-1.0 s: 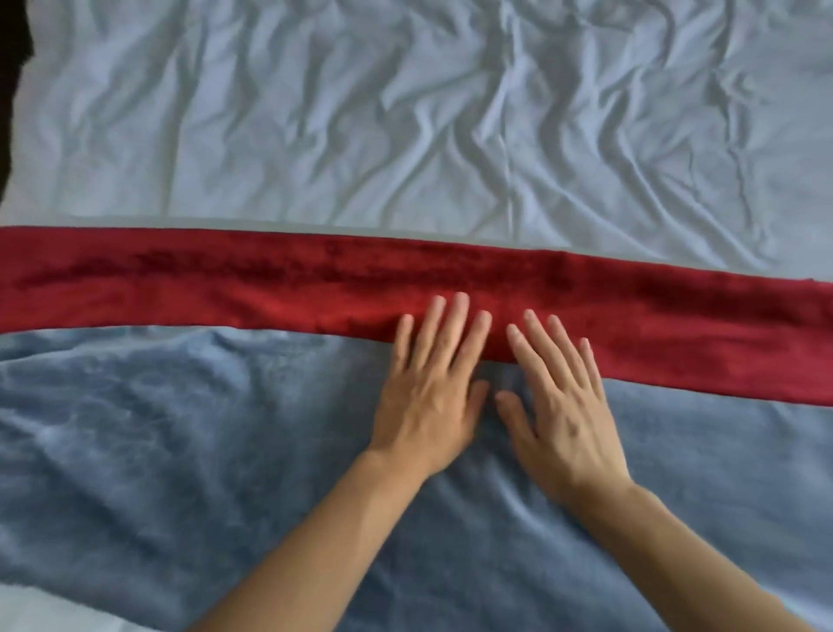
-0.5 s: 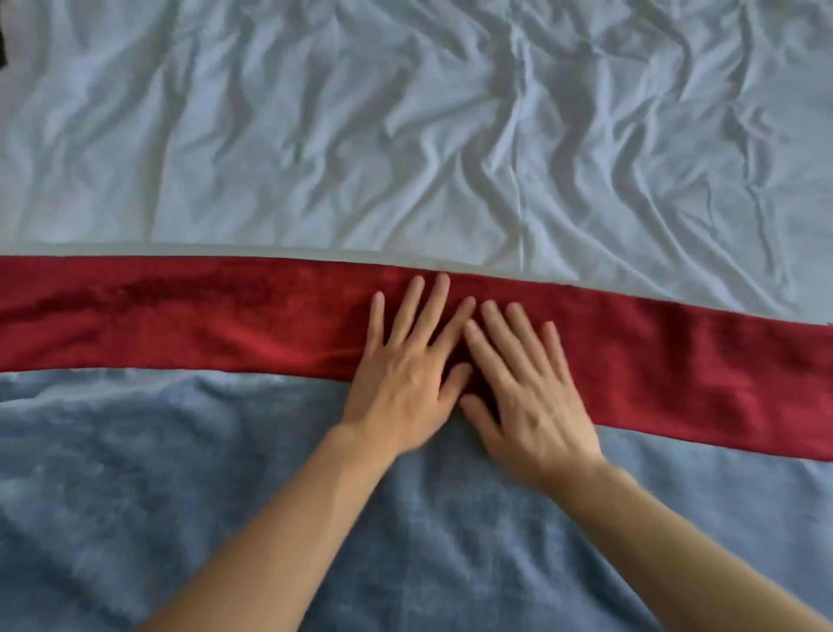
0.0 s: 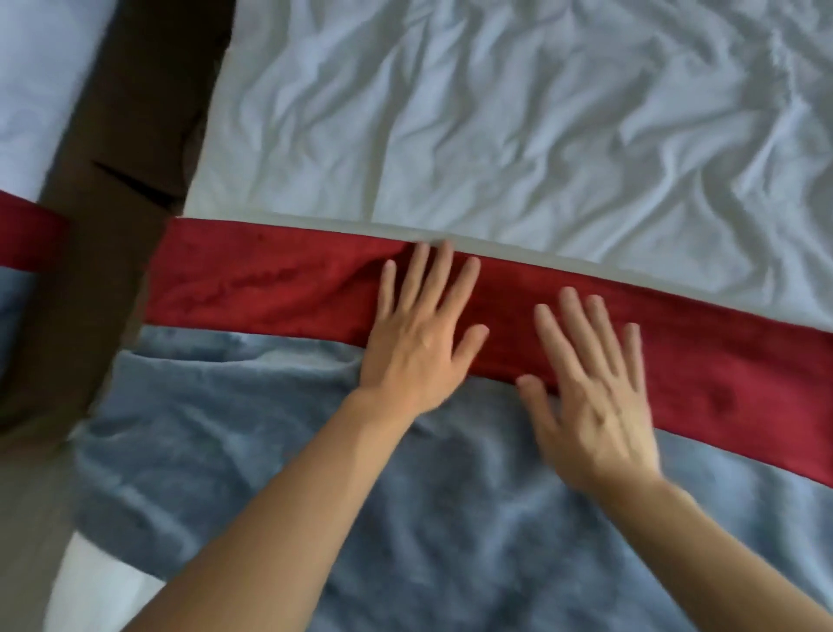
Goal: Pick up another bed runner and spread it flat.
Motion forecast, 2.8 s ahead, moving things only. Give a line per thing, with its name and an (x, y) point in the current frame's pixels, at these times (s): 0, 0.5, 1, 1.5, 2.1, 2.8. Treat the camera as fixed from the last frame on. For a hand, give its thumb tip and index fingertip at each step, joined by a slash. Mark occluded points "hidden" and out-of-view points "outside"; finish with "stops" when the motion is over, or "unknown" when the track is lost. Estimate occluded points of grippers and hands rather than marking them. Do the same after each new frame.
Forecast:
blue bed runner with red stripe: (488, 450) (357, 443) (309, 413) (303, 379) (291, 396) (419, 447)
left hand: (475, 328)/(465, 264) (316, 295)/(315, 243) (251, 333)/(234, 286) (260, 340)/(230, 289) (177, 362)/(147, 332) (385, 438)/(364, 365)
right hand: (527, 378)/(544, 305) (333, 339)/(346, 279) (227, 232)/(239, 225) (251, 190)/(261, 194) (213, 312)/(215, 267) (453, 457)/(466, 388)

